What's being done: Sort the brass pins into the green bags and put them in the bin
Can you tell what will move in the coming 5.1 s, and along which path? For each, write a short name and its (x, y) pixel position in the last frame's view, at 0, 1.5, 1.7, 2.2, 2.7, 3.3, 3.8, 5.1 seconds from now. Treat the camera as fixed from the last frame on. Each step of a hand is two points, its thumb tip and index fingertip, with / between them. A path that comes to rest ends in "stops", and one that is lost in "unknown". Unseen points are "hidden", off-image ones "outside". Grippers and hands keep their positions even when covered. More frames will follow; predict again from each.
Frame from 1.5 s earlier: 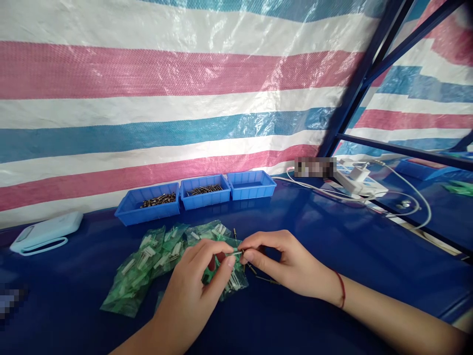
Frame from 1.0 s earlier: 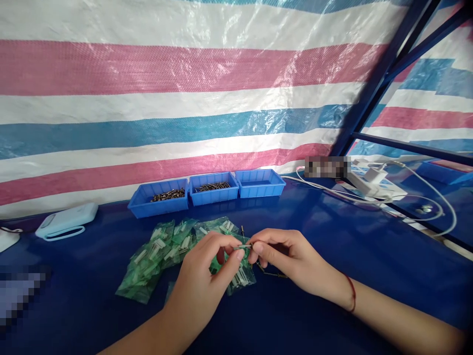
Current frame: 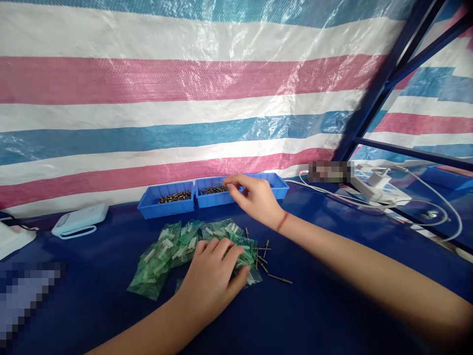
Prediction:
brass pin: (262, 248) (261, 246) (252, 246) (250, 247) (246, 243) (238, 188) hidden hidden
brass pin: (280, 279) (280, 279) (280, 279) (280, 279) (280, 279) (280, 279) (280, 279) (254, 256)
left hand: (245, 265)/(246, 256) (246, 265)/(250, 253) (248, 261)/(250, 252) (244, 251)/(248, 256) (239, 246)/(243, 243) (238, 252)/(242, 239) (241, 261)/(249, 258) (249, 258)/(252, 259)
right hand: (230, 186)/(223, 183) (263, 243)/(260, 251) (259, 251)/(254, 251) (256, 251)/(251, 250) (251, 247)/(246, 247) (242, 189)/(238, 189) (260, 262)/(273, 256) (256, 258)/(258, 272)

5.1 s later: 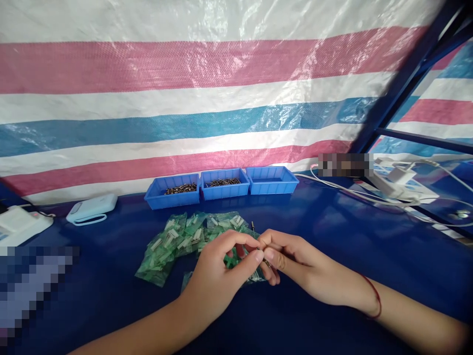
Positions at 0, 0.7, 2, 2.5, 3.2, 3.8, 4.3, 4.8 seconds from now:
brass pin: (262, 250) (241, 172) hidden hidden hidden hidden hidden hidden
brass pin: hidden hidden (275, 233) (260, 236) (261, 213) hidden hidden hidden
brass pin: hidden hidden (274, 258) (274, 258) (274, 258) hidden hidden (274, 244)
left hand: (256, 252)/(259, 253) (254, 266)/(258, 248) (256, 264)/(258, 245) (250, 242)/(253, 237) (245, 243)/(251, 236) (260, 270)/(249, 258) (249, 258)/(260, 253) (249, 257)/(261, 252)
right hand: (264, 252)/(266, 267) (244, 173)/(242, 168) (279, 233)/(283, 238) (265, 231)/(264, 243) (264, 215)/(263, 214) (264, 254)/(251, 232) (271, 254)/(266, 247) (280, 247)/(279, 251)

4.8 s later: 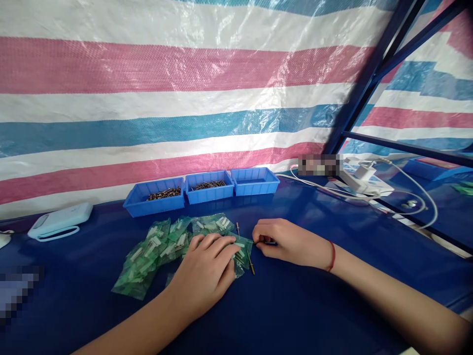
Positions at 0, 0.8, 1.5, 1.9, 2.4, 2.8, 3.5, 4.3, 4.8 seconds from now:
brass pin: (255, 243) (250, 238) (244, 234) (239, 241) (241, 241) (239, 241) (241, 215) hidden hidden
left hand: (231, 257)/(243, 251) (232, 258)/(244, 249) (236, 257)/(240, 240) (230, 248)/(234, 249) (236, 255)/(237, 254) (230, 246)/(233, 253) (230, 252)/(233, 234) (229, 256)/(236, 260) (230, 258)/(238, 260)
right hand: (261, 244)/(260, 249) (260, 242)/(254, 247) (250, 240)/(251, 237) (243, 248)/(246, 240) (245, 242)/(246, 236) (243, 247)/(243, 244) (248, 216)/(246, 216) (251, 274)/(235, 237) (256, 244)/(250, 244)

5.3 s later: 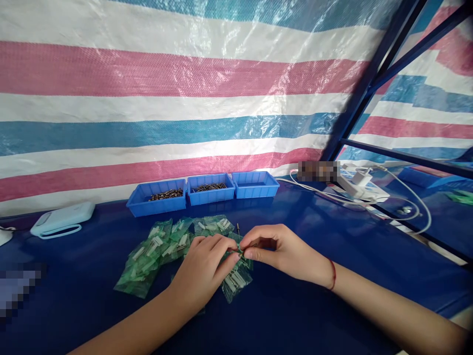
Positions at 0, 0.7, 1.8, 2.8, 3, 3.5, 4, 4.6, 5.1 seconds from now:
brass pin: (236, 250) hidden (239, 221) hidden hidden hidden hidden hidden hidden
brass pin: (256, 245) (256, 245) (256, 245) (249, 242) (236, 248) (236, 244) hidden hidden hidden
brass pin: (238, 228) (238, 228) (238, 228) (238, 228) (238, 228) (238, 228) (238, 228) (247, 237) (242, 245)
left hand: (235, 253)/(237, 255) (244, 271)/(247, 257) (234, 254)/(237, 240) (238, 262)/(240, 249) (233, 251)/(236, 247) (230, 248)/(233, 255) (235, 262)/(241, 261) (236, 264)/(241, 260) (239, 246)/(243, 248)
right hand: (243, 255)/(240, 252) (249, 248)/(234, 258) (247, 218)/(246, 216) (253, 245)/(256, 252) (240, 249)/(241, 259) (239, 245)/(241, 250) (233, 179)/(229, 173) (250, 234)/(246, 241) (247, 242)/(245, 244)

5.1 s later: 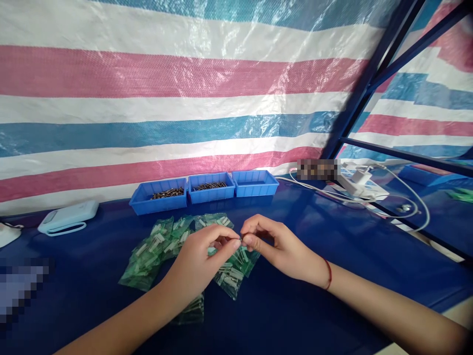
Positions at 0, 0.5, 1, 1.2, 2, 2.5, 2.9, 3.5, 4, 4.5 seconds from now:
brass pin: (241, 242) (240, 233) (229, 175) hidden hidden hidden hidden hidden hidden hidden
pile of green bags: (178, 246) (178, 246) (178, 246) (178, 246) (199, 251) (195, 248) (133, 237) (156, 263) stops
small green bag of pins: hidden hidden hidden hidden hidden hidden (228, 222) (224, 230) (228, 260) (220, 252)
left hand: (238, 241)/(241, 244) (230, 234)/(233, 241) (242, 275)/(241, 246) (221, 274)/(225, 241) (203, 257)/(203, 240) (194, 271)/(196, 245) (146, 224)/(146, 210) (223, 243)/(220, 233) (218, 246)/(227, 259) (221, 259)/(223, 242)
right hand: (245, 238)/(244, 240) (244, 236)/(244, 241) (230, 179)/(228, 174) (220, 243)/(215, 217) (239, 245)/(232, 243) (206, 275)/(204, 245) (224, 231)/(234, 230) (230, 241)/(233, 250) (246, 255)/(228, 260) (232, 255)/(227, 253)

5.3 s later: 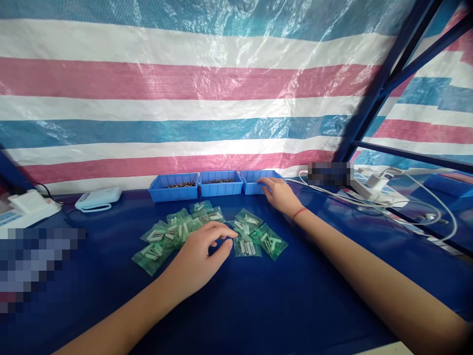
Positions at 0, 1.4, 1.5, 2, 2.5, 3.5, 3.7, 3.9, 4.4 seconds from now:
small green bag of pins: hidden (224, 274) (222, 284) (227, 224) (230, 219) (230, 218) (221, 216) (234, 193) (254, 179)
left hand: (233, 240)/(241, 238) (222, 227)/(223, 216) (222, 227)/(224, 216) (223, 223)/(222, 233) (224, 216)/(230, 226) (223, 220)/(225, 214) (222, 217)/(226, 225) (219, 213)/(217, 202) (219, 220)/(226, 221)
right hand: (264, 187)/(257, 182) (215, 252)/(207, 234) (218, 269)/(206, 229) (224, 237)/(228, 209) (247, 223)/(234, 235) (231, 225)/(233, 203) (229, 231)/(220, 226) (246, 194)/(241, 191) (266, 231)/(263, 221)

